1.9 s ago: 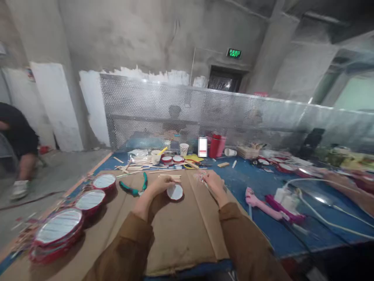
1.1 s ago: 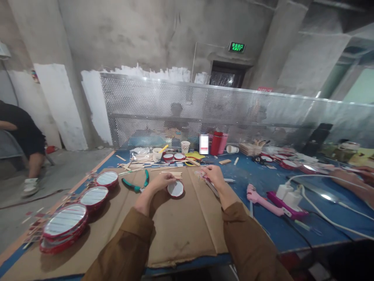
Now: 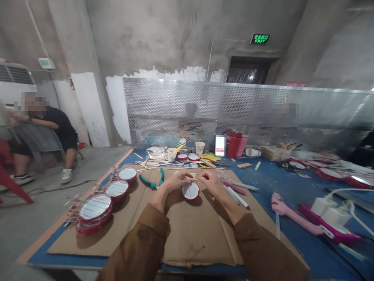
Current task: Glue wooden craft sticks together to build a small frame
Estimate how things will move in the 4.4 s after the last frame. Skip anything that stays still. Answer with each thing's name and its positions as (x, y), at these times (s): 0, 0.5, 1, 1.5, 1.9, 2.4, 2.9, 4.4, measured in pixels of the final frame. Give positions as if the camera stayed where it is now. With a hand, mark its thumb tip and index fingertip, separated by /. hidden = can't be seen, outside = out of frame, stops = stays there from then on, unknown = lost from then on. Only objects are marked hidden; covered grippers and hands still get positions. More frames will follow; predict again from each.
small round red-rimmed white drum piece with craft sticks: (190, 190) (189, 189) (188, 188) (187, 181) (187, 179) (187, 177) (187, 178) (188, 186)
left hand: (194, 183)/(194, 179) (194, 183)/(191, 183) (190, 182)/(189, 183) (183, 175)/(184, 175) (183, 172)/(185, 170) (183, 170)/(187, 169) (183, 170)/(185, 170) (190, 179)/(188, 175)
right hand: (200, 177)/(200, 179) (196, 179)/(196, 181) (194, 177)/(196, 179) (195, 187)/(194, 189) (193, 187)/(194, 190) (191, 182)/(195, 183) (192, 180)/(195, 181) (192, 179)/(189, 179)

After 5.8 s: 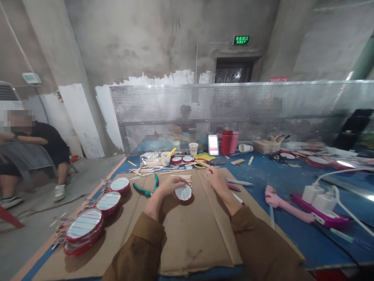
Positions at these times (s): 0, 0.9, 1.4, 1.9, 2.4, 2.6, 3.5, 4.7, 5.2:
right hand: (208, 171)/(204, 173) (211, 178)/(208, 179) (214, 171)/(213, 172) (214, 173)/(212, 175) (215, 171)/(213, 175) (214, 171)/(213, 174) (208, 174)/(207, 176) (206, 174)/(203, 175) (208, 175)/(206, 176)

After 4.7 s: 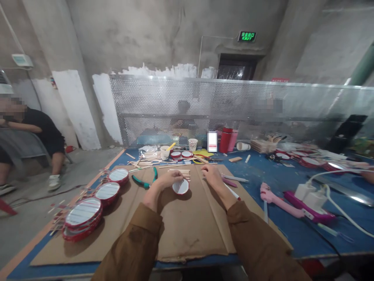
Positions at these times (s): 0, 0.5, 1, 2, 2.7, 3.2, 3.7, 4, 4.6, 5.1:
small round red-rimmed white drum piece with craft sticks: hidden (179, 186) (180, 188) (179, 190) (179, 191) (179, 189) (179, 180) (178, 177) stops
right hand: (204, 170)/(201, 170) (206, 170)/(205, 171) (195, 175)/(195, 177) (185, 182)/(187, 186) (186, 181)/(188, 183) (192, 171)/(192, 175) unknown

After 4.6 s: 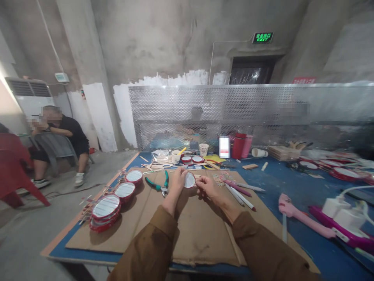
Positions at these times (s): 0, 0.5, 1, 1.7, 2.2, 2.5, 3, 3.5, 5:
small round red-rimmed white drum piece with craft sticks: (189, 180) (189, 180) (191, 181) (188, 178) (187, 179) (190, 180) (190, 180) (197, 175) (198, 175)
left hand: (186, 171)/(186, 173) (187, 170)/(187, 172) (189, 172)/(189, 173) (186, 169)/(186, 171) (187, 170)/(186, 171) (191, 172)/(190, 173) (187, 166)/(190, 172) (193, 175)/(191, 171) (190, 180)/(194, 171)
right hand: (195, 182)/(197, 185) (195, 181)/(198, 182) (195, 180)/(199, 181) (193, 181)/(195, 181) (195, 177)/(194, 177) (193, 176)/(193, 179) (195, 176)/(194, 180) (201, 176)/(203, 177) (202, 175)/(204, 176)

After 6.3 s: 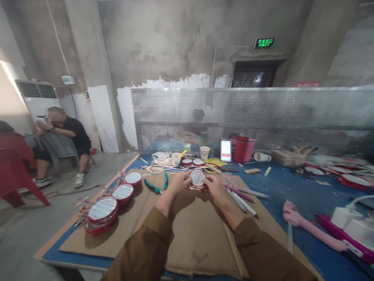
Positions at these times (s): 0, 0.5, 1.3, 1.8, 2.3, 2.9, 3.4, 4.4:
small round red-rimmed white drum piece with craft sticks: (197, 179) (198, 178) (198, 178) (196, 180) (193, 184) stops

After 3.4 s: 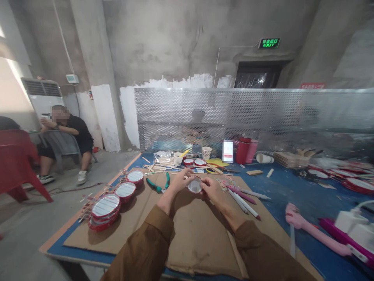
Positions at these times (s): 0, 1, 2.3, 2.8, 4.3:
small round red-rimmed white drum piece with craft sticks: (195, 185) (193, 186) (193, 191) (196, 191) (201, 175)
left hand: (193, 178)/(193, 173) (192, 179)/(195, 179) (198, 183)/(199, 183) (195, 184)/(198, 183) (199, 183)/(201, 182)
right hand: (199, 184)/(199, 184) (197, 185)/(199, 182) (200, 184)/(201, 183) (200, 183)/(201, 183) (203, 179)/(204, 178)

